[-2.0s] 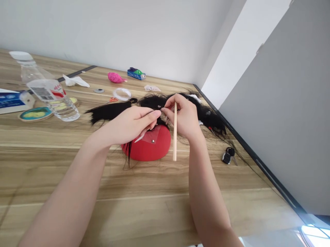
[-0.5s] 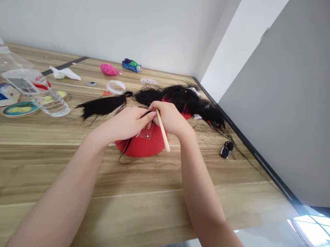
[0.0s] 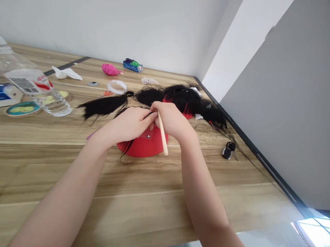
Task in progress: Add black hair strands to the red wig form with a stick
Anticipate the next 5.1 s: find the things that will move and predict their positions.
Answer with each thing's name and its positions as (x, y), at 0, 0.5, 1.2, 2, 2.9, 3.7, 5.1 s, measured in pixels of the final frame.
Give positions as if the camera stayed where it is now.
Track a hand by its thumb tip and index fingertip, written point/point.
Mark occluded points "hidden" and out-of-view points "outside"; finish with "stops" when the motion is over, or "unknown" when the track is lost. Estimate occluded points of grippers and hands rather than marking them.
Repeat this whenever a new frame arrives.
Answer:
wooden stick: (162, 132) (160, 129) (177, 127) (170, 140) (192, 94) (161, 87) (155, 87)
thin lock of black hair strands: (129, 144) (130, 143) (124, 135) (115, 133) (119, 132) stops
left hand: (158, 115)/(150, 128) (160, 115)/(156, 128) (150, 106)/(141, 120) (140, 97)/(132, 115) (137, 99)/(135, 114) stops
right hand: (157, 116)/(152, 119) (156, 115)/(152, 118) (154, 111)/(155, 116) (157, 120)/(149, 122) (140, 107)/(145, 117) (134, 115)/(145, 124) (133, 116)/(143, 128)

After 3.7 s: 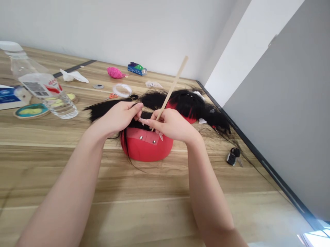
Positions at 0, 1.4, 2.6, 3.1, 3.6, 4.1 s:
wooden stick: (170, 93) (164, 93) (165, 103) (187, 137) (187, 151) (188, 163)
thin lock of black hair strands: (125, 137) (125, 138) (123, 147) (107, 128) (112, 146) (135, 161)
left hand: (143, 105)/(139, 118) (144, 105)/(140, 118) (144, 106)/(142, 118) (111, 124)/(120, 139) (113, 146)/(119, 155) (136, 167)/(135, 167)
right hand: (143, 121)/(152, 130) (142, 122)/(150, 133) (144, 115)/(148, 129) (165, 133)/(156, 143) (173, 141)/(158, 148) (171, 151)/(156, 157)

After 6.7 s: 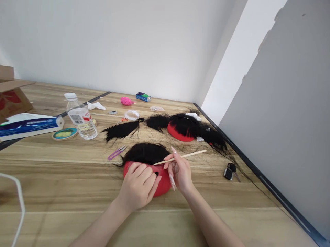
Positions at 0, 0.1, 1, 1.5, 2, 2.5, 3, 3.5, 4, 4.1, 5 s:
wooden stick: (180, 157) (180, 158) (180, 158) (181, 159) (180, 159) (180, 159) (181, 160) (184, 161) (185, 164) (185, 162) (184, 188)
thin lock of black hair strands: (156, 174) (154, 168) (152, 168) (152, 167) (151, 166) (151, 171) (157, 183) stops
left hand: (157, 175)/(152, 184) (156, 171)/(151, 180) (153, 169)/(150, 180) (155, 166)/(150, 174) (154, 168)/(148, 178) (153, 173)/(148, 182) (157, 186)/(156, 196) (156, 184)/(155, 193) (159, 184)/(157, 194) stops
right hand: (174, 152)/(166, 161) (174, 152)/(165, 161) (173, 151)/(165, 161) (174, 155)/(166, 163) (174, 153)/(167, 162) (172, 152)/(166, 163) (172, 153)/(166, 162) (173, 155)/(167, 164) (173, 158)/(167, 165) (174, 157)/(168, 164) (163, 169)/(160, 171)

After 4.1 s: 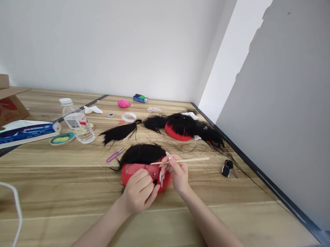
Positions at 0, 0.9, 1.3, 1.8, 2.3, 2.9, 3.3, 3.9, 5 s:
wooden stick: (180, 161) (180, 187) (176, 196) (174, 197) (180, 187) (176, 195) (165, 201) (163, 195) (170, 186)
thin lock of black hair strands: (155, 182) (155, 183) (154, 182) (153, 179) (153, 179) (150, 177) (144, 172) (147, 170) (136, 178)
left hand: (156, 185)/(154, 194) (155, 186)/(155, 194) (155, 185)/(155, 193) (153, 182)/(155, 189) (152, 182)/(154, 190) (150, 180)/(151, 187) (143, 176)/(147, 177) (146, 174)/(152, 172) (134, 178)/(136, 183)
right hand: (169, 157)/(164, 164) (159, 169)/(157, 171) (157, 171)/(152, 172) (155, 172)/(149, 166) (158, 168)/(153, 172) (161, 171)/(154, 166) (153, 180)/(148, 167) (156, 175)/(154, 164) (166, 162)/(163, 153)

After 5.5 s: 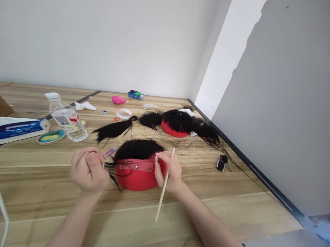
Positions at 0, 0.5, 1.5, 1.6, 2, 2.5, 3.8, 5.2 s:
thin lock of black hair strands: (110, 172) (105, 170) (135, 164) (135, 164) (107, 166) stops
left hand: (90, 155)/(102, 163) (86, 149)/(97, 158) (135, 167)/(137, 176) (134, 167)/(136, 176) (136, 167)/(138, 175) (141, 165)/(142, 171) (143, 165)/(142, 172) (143, 166)/(143, 173)
right hand: (159, 165)/(157, 155) (156, 163)/(154, 154) (159, 161)/(155, 155) (159, 162)/(154, 155) (159, 162)/(155, 155) (159, 159)/(155, 156) (160, 158)/(155, 154) (155, 160)/(153, 152)

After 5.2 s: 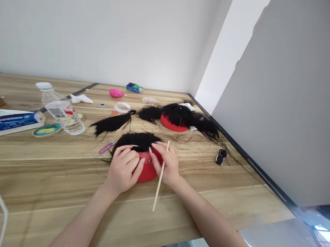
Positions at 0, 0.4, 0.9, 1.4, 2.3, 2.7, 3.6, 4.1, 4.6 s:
wooden stick: (161, 174) (165, 178) (162, 179) (163, 174) (166, 178) (170, 182) (168, 186) (168, 185) (164, 188)
thin lock of black hair strands: (106, 161) (106, 161) (137, 159) (133, 159) (127, 149) (127, 150) hidden hidden hidden
left hand: (142, 159)/(142, 166) (141, 160)/(142, 167) (137, 162)/(141, 167) (132, 161)/(135, 168) (126, 152)/(131, 160) (127, 153)/(131, 161) (129, 153)/(132, 161) (130, 152)/(132, 160) (132, 151)/(135, 156)
right hand: (154, 154)/(152, 145) (157, 155)/(152, 148) (154, 158)/(151, 150) (158, 153)/(155, 142) (159, 155)/(157, 143) (155, 159)/(148, 152) (150, 163)/(145, 163) (150, 164)/(144, 163) (147, 165)/(144, 167)

